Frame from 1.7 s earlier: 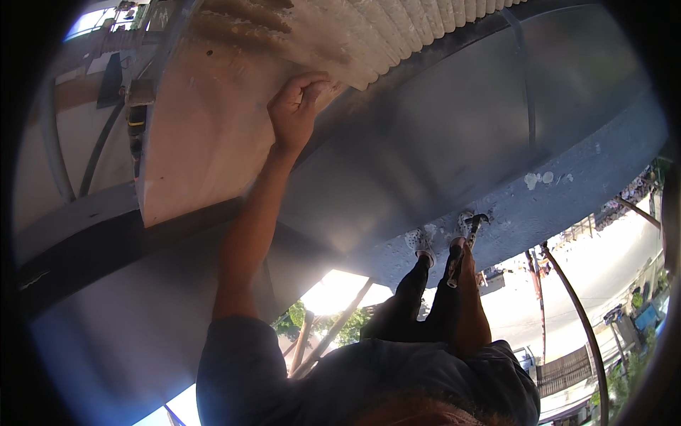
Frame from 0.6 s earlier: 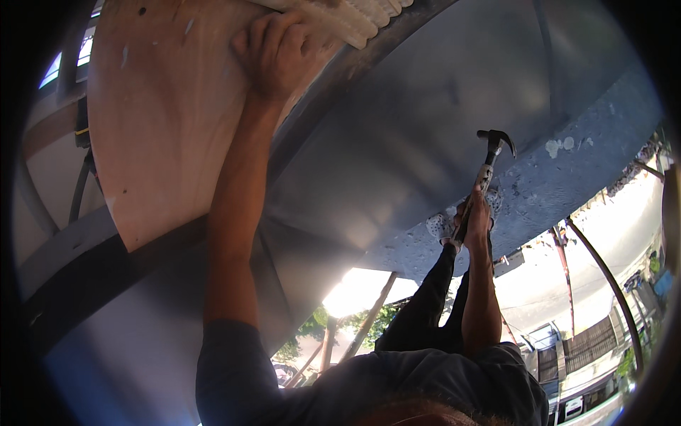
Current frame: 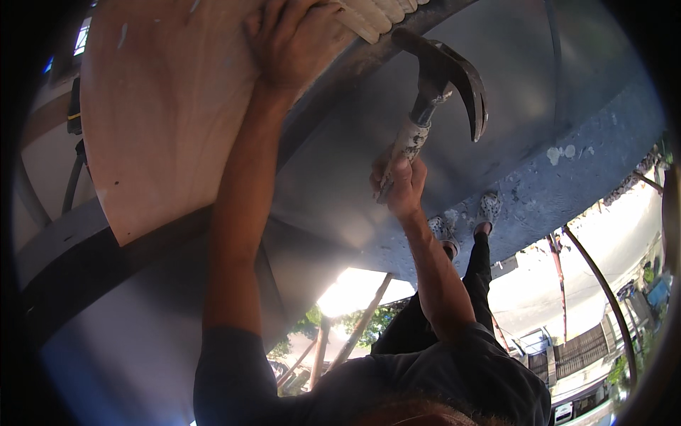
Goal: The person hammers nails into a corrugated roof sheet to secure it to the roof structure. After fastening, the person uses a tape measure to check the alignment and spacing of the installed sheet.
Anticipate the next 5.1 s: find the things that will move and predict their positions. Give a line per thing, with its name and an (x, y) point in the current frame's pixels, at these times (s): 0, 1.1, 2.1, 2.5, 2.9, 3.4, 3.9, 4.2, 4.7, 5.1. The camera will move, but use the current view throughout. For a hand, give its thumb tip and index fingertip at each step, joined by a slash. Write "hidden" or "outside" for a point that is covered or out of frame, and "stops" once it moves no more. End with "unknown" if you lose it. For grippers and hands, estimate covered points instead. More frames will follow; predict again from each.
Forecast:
claw hammer with worn white handle: (422, 113) (439, 123) (520, 160) (527, 189) (513, 165) (466, 134) (399, 94) (407, 94) (396, 82) (409, 100)
left hand: (335, 13)/(339, 6) (373, 85)/(387, 75) (445, 41)/(451, 36) (432, 43)/(434, 40) (391, 64)/(393, 52) (355, 38)/(362, 31) (352, 29)/(351, 17) (347, 26)/(352, 15) stops
right hand: (403, 160)/(385, 162) (418, 165)/(403, 167) (497, 194)/(482, 197) (493, 217)/(486, 224) (493, 195)/(474, 195) (448, 172)/(424, 177) (379, 138)/(369, 146) (375, 130)/(366, 135) (373, 124)/(366, 132) (372, 134)/(364, 137)

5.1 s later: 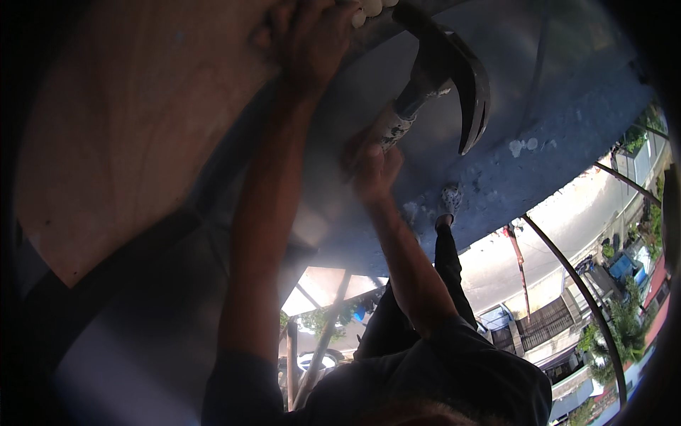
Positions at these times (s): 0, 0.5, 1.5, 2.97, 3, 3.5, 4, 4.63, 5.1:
claw hammer with worn white handle: (409, 103) (407, 86) (370, 84) (404, 110) (412, 127) (371, 75) (414, 131) (401, 120) (364, 83)
left hand: (345, 14)/(358, 4) (349, 16)/(361, 7) (340, 8)/(337, 0) outside outside outside outside outside outside
right hand: (370, 139)/(353, 139) (378, 129)/(362, 136) (342, 118)/(320, 128) (344, 126)/(318, 129) (349, 135)/(322, 130) (340, 118)/(311, 126) (360, 143)/(324, 134) (347, 130)/(304, 127) (336, 117)/(297, 126)

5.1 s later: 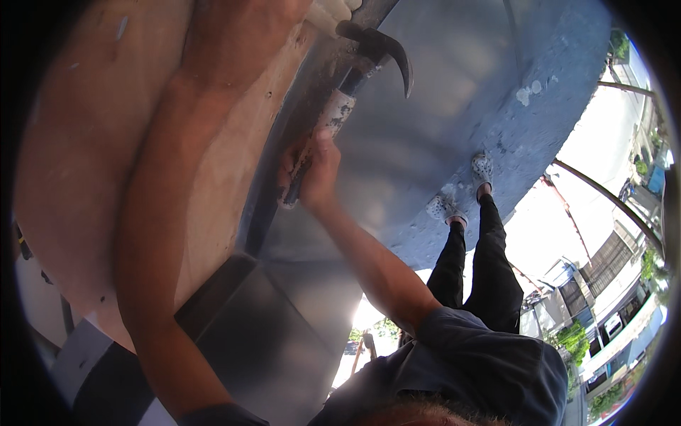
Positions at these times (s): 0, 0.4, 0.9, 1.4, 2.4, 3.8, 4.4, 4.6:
claw hammer with worn white handle: (350, 85) (517, 146) (577, 190) (605, 219) (590, 186) (423, 138) (363, 64) (386, 75)
left hand: (302, 8)/(292, 12) (321, 59)/(326, 45) (432, 296)/(434, 293) (402, 46)/(392, 28) unknown
right hand: (337, 127)/(304, 149) (499, 174)/(492, 185) (567, 316)/(564, 316) (599, 231)/(599, 236) (591, 196)/(589, 198) (423, 188)/(423, 187) (358, 130)/(345, 132) (364, 137)/(348, 139)

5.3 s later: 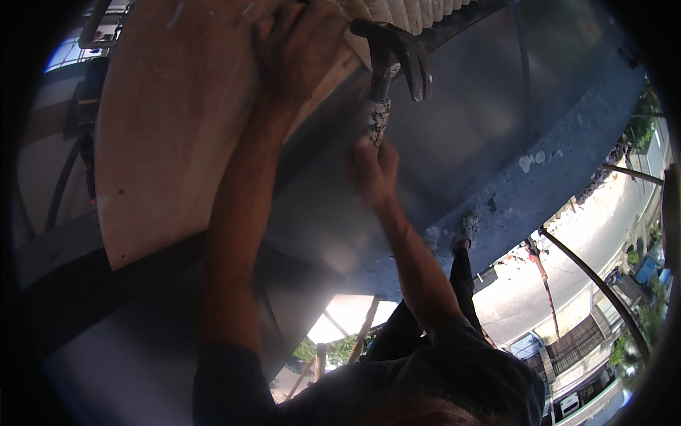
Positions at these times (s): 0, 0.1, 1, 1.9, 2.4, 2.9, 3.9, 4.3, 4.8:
claw hammer with worn white handle: (380, 91) (389, 99) (377, 95) (373, 91) (414, 125) (402, 100) (410, 112) (382, 100) (394, 107)
left hand: (339, 28)/(346, 21) (338, 27)/(345, 21) outside outside outside outside outside outside outside
right hand: (363, 137)/(354, 141) (364, 141)/(355, 143) (338, 140)/(319, 145) (339, 137)/(328, 143) (351, 147)/(337, 147) (359, 133)/(345, 141) (357, 144)/(350, 145) (354, 136)/(340, 141) (354, 144)/(336, 147)

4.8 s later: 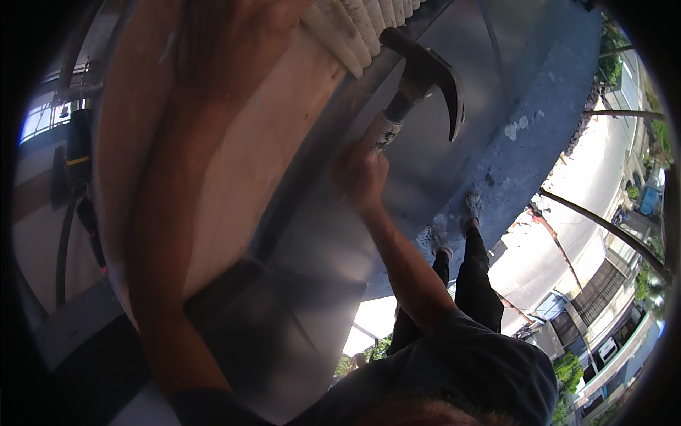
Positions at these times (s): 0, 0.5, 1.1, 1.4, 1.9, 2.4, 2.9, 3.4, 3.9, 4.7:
claw hammer with worn white handle: (397, 109) (519, 204) (559, 281) (582, 239) (606, 165) (598, 225) (588, 207) (604, 156) (609, 138) (563, 64)
left hand: (290, 7)/(303, 2) (315, 20)/(326, 9) unknown
right hand: (367, 152)/(346, 158) (494, 212)/(501, 211) (556, 280)/(550, 284) (586, 245)/(583, 251) (597, 152)/(599, 155) (579, 214)/(578, 210) (582, 200)/(579, 187) (598, 139)/(599, 145) (605, 116)/(605, 123) (573, 73)/(551, 86)

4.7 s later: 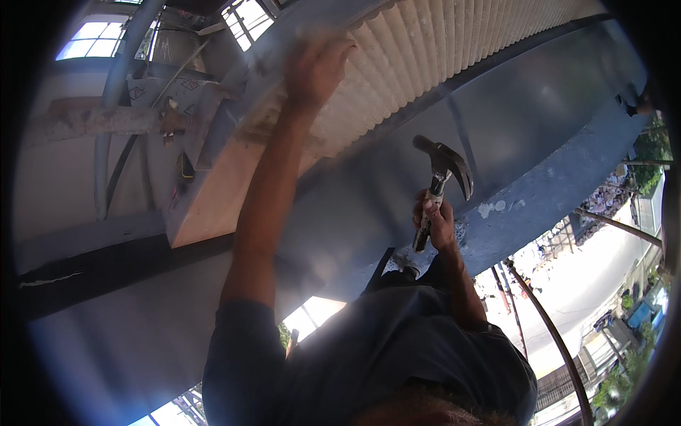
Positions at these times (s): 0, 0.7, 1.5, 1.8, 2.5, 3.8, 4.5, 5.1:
claw hammer with worn white handle: (436, 189) (445, 204) (448, 205) (424, 184) (378, 110) (384, 115) (391, 104) (378, 108)
right hand: (429, 199)/(422, 201) (439, 208)/(433, 217) (443, 209)/(435, 219) (417, 191)/(410, 199) (371, 118)/(361, 124) (372, 123)/(358, 126) (383, 109)/(369, 128) (368, 115)/(359, 127)

